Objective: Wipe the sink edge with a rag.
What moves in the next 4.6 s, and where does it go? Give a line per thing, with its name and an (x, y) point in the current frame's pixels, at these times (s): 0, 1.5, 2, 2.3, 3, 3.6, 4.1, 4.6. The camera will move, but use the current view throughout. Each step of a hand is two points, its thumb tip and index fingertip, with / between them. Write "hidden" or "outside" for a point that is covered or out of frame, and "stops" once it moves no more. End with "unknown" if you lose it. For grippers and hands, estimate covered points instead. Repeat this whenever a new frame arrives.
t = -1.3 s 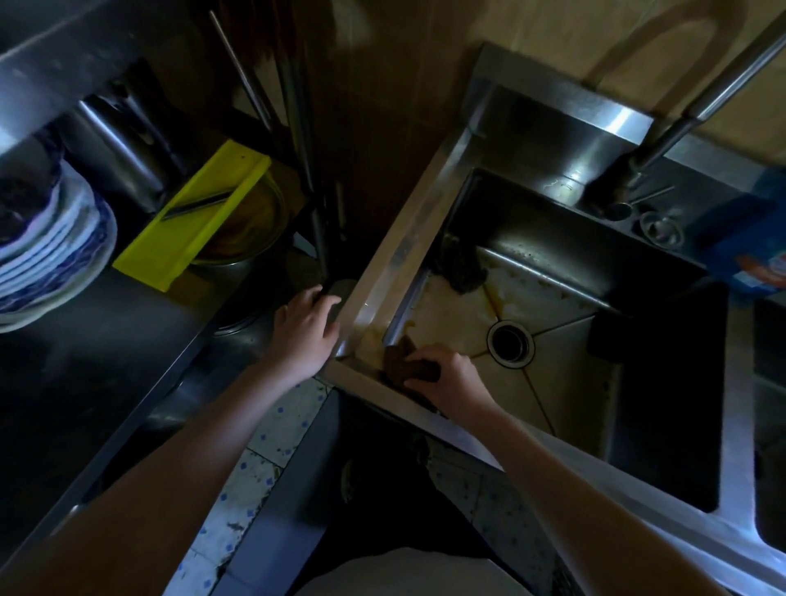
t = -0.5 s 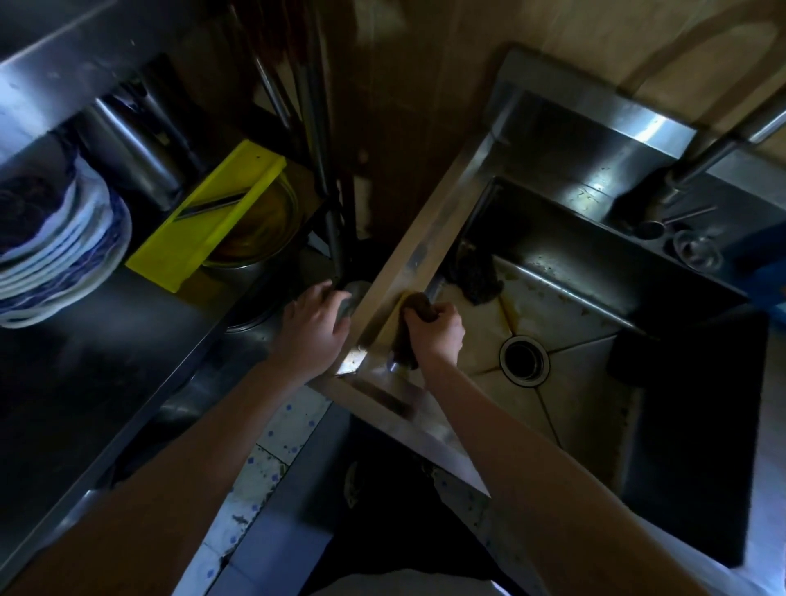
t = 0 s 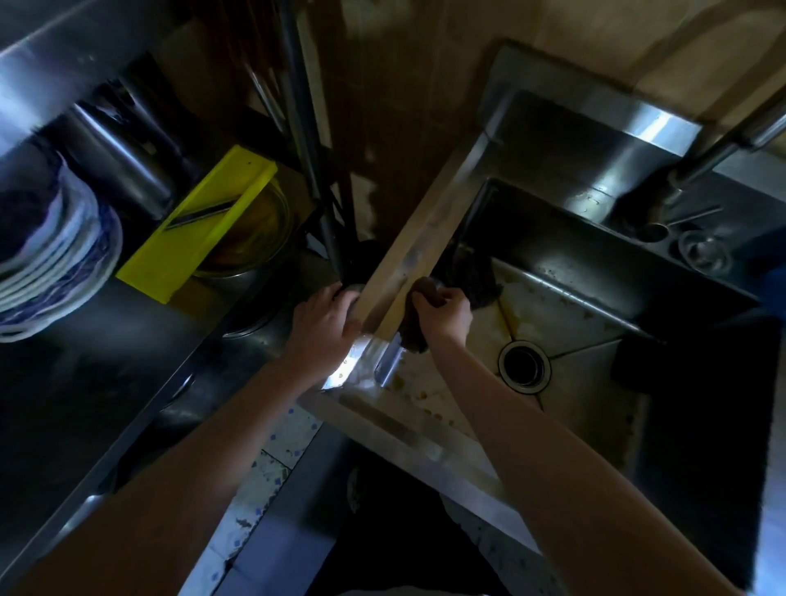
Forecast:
dark brown rag: (419, 310) (449, 231) (478, 188) (497, 193) (480, 218) (487, 175) (472, 219) (457, 253)
left hand: (360, 311)/(357, 296) (401, 264)/(394, 236) (403, 253)/(402, 223) (415, 243)/(416, 215) (404, 255)/(404, 225) (410, 247)/(409, 225) (416, 253)/(408, 231) (415, 262)/(415, 237)
right hand: (417, 293)/(435, 293) (436, 230)/(455, 231) (467, 185)/(484, 185) (486, 187)/(492, 197) (479, 215)/(485, 214) (480, 169)/(495, 172) (474, 214)/(476, 217) (455, 253)/(460, 251)

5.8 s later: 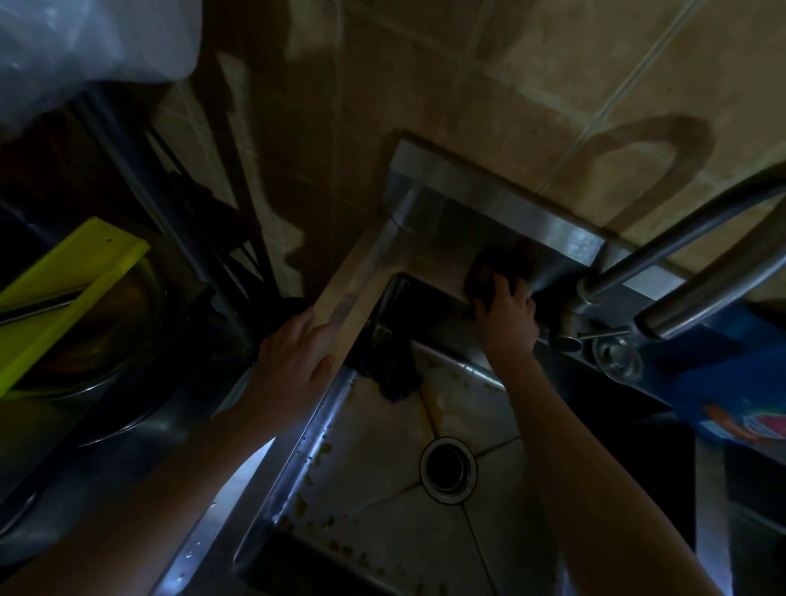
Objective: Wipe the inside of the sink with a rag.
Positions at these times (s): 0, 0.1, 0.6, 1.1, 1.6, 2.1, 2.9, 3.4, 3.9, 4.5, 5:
dark brown rag: (494, 273) (498, 276) (486, 353) (464, 355) (383, 344) (310, 459) (348, 384) (334, 401) (303, 473) (341, 392) (333, 406)
left hand: (328, 361)/(334, 332) (328, 365)/(334, 337) (322, 382)/(325, 355) (305, 405)/(311, 374) (263, 441)/(279, 391) (265, 455)/(270, 397) (301, 384)/(321, 350) stops
right hand: (478, 303)/(497, 275) (485, 315)/(503, 283) (478, 374)/(490, 341) (459, 365)/(471, 336) (375, 354)/(390, 338) (312, 438)/(321, 433) (346, 381)/(355, 370) (336, 399)/(342, 388) (297, 476)/(306, 459) (339, 389)/(352, 371) (336, 405)/(341, 390)

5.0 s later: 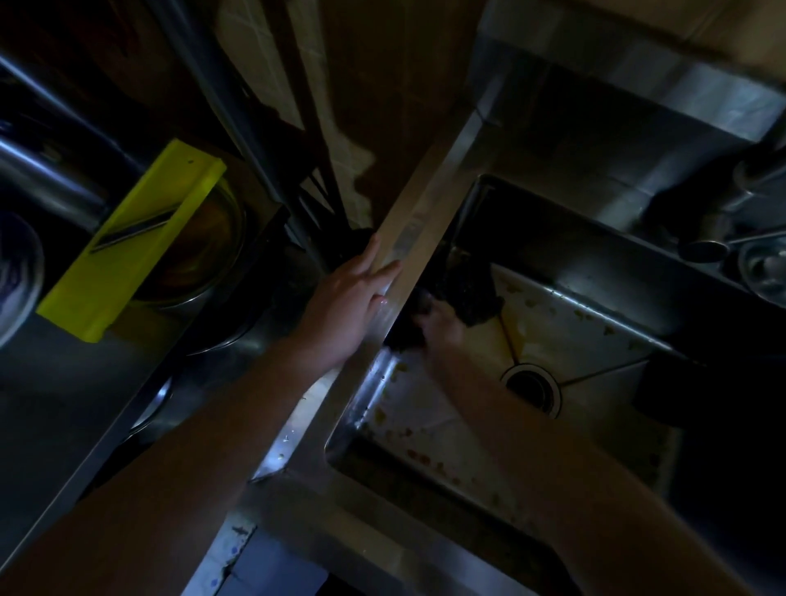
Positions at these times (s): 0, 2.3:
dark brown rag: (409, 324) (484, 519)
left hand: (383, 295)/(400, 258) (362, 528)/(338, 474)
right hand: (412, 323)/(416, 309) (445, 508)/(464, 523)

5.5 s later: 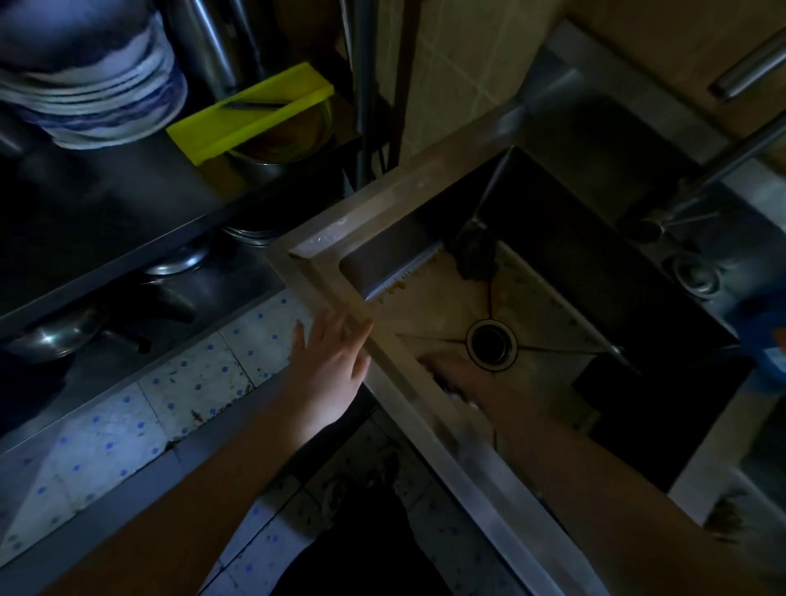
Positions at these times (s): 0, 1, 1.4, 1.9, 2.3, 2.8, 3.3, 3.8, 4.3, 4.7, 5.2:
dark brown rag: (450, 386) (406, 340) (512, 469) (414, 351) (473, 428) (448, 396) (533, 492) (580, 517) (578, 532) (638, 420) (573, 514)
left hand: (366, 350)/(369, 312) (369, 376)/(356, 341) (388, 363)/(373, 327) (370, 356)/(355, 324) (385, 351)/(372, 318) (410, 391)/(399, 358) (474, 443)/(462, 407) (507, 483)/(493, 434) (516, 498)/(501, 449) (539, 524)/(520, 474) (549, 525)/(533, 485)
right hand: (412, 359)/(416, 370) (389, 318)/(381, 320) (482, 447)/(478, 448) (396, 333)/(388, 327) (448, 407)/(443, 412) (431, 384)/(422, 383) (522, 492)/(525, 498) (579, 505)/(606, 523) (566, 533)/(584, 548) (640, 427)/(640, 428) (590, 504)/(570, 508)

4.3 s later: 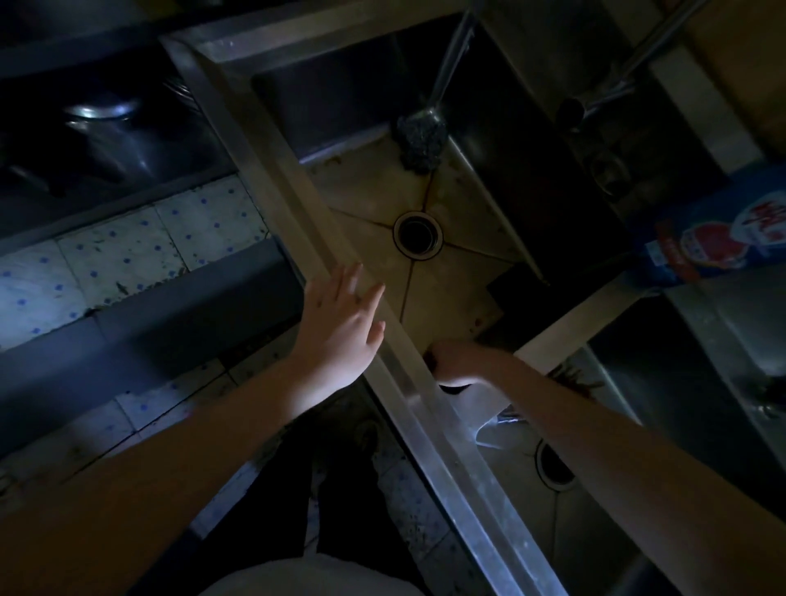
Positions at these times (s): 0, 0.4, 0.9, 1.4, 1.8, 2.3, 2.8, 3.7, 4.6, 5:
dark brown rag: (442, 372) (527, 302) (447, 368) (533, 294) (445, 362) (558, 283) (461, 354) (453, 362) (444, 361) (422, 251)
left hand: (383, 317)/(380, 277) (399, 343)/(393, 302) (410, 348)/(405, 317) (396, 347)/(397, 331) (397, 349)/(396, 328) (396, 350)/(395, 329) (394, 351)/(393, 331) (383, 321)/(383, 291) (336, 172)/(348, 161) (368, 109)/(381, 101)
right hand: (432, 374)/(444, 384) (526, 306)/(528, 312) (463, 359)/(447, 366) (533, 305)/(534, 298) (460, 359)/(448, 359) (552, 292)/(555, 281) (472, 346)/(473, 350) (467, 345)/(467, 354) (432, 346)/(433, 344) (431, 239)/(427, 235)

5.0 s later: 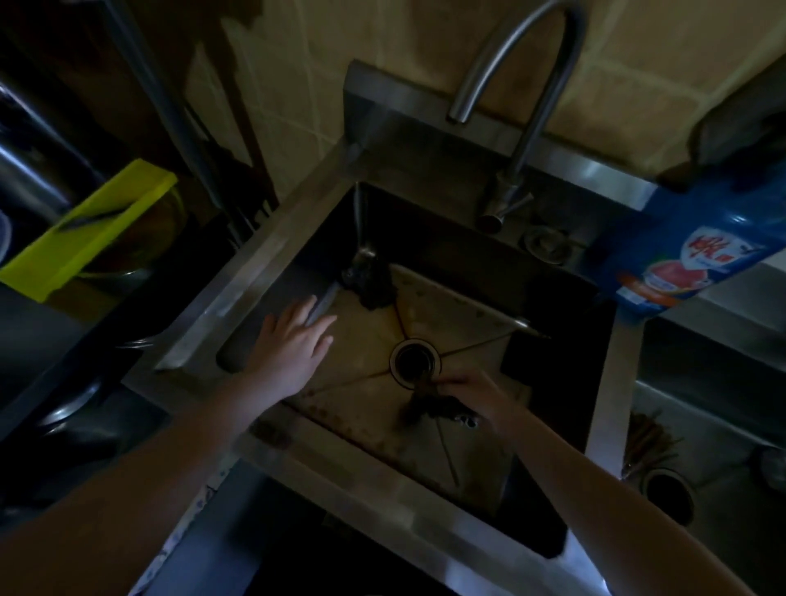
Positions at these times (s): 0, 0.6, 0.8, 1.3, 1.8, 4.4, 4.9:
dark brown rag: (437, 404) (402, 308) (400, 278) (380, 215) (469, 261) hidden (487, 282)
left hand: (330, 333)/(335, 312) (334, 244)/(339, 226) (343, 224)/(351, 203) (353, 206)/(360, 186) (354, 209)/(360, 193) (343, 216)/(351, 186) (339, 229)/(347, 202)
right hand: (439, 391)/(432, 385) (417, 302)/(404, 300) (413, 271)/(403, 266) (384, 212)/(372, 207) (462, 257)/(464, 260) unknown

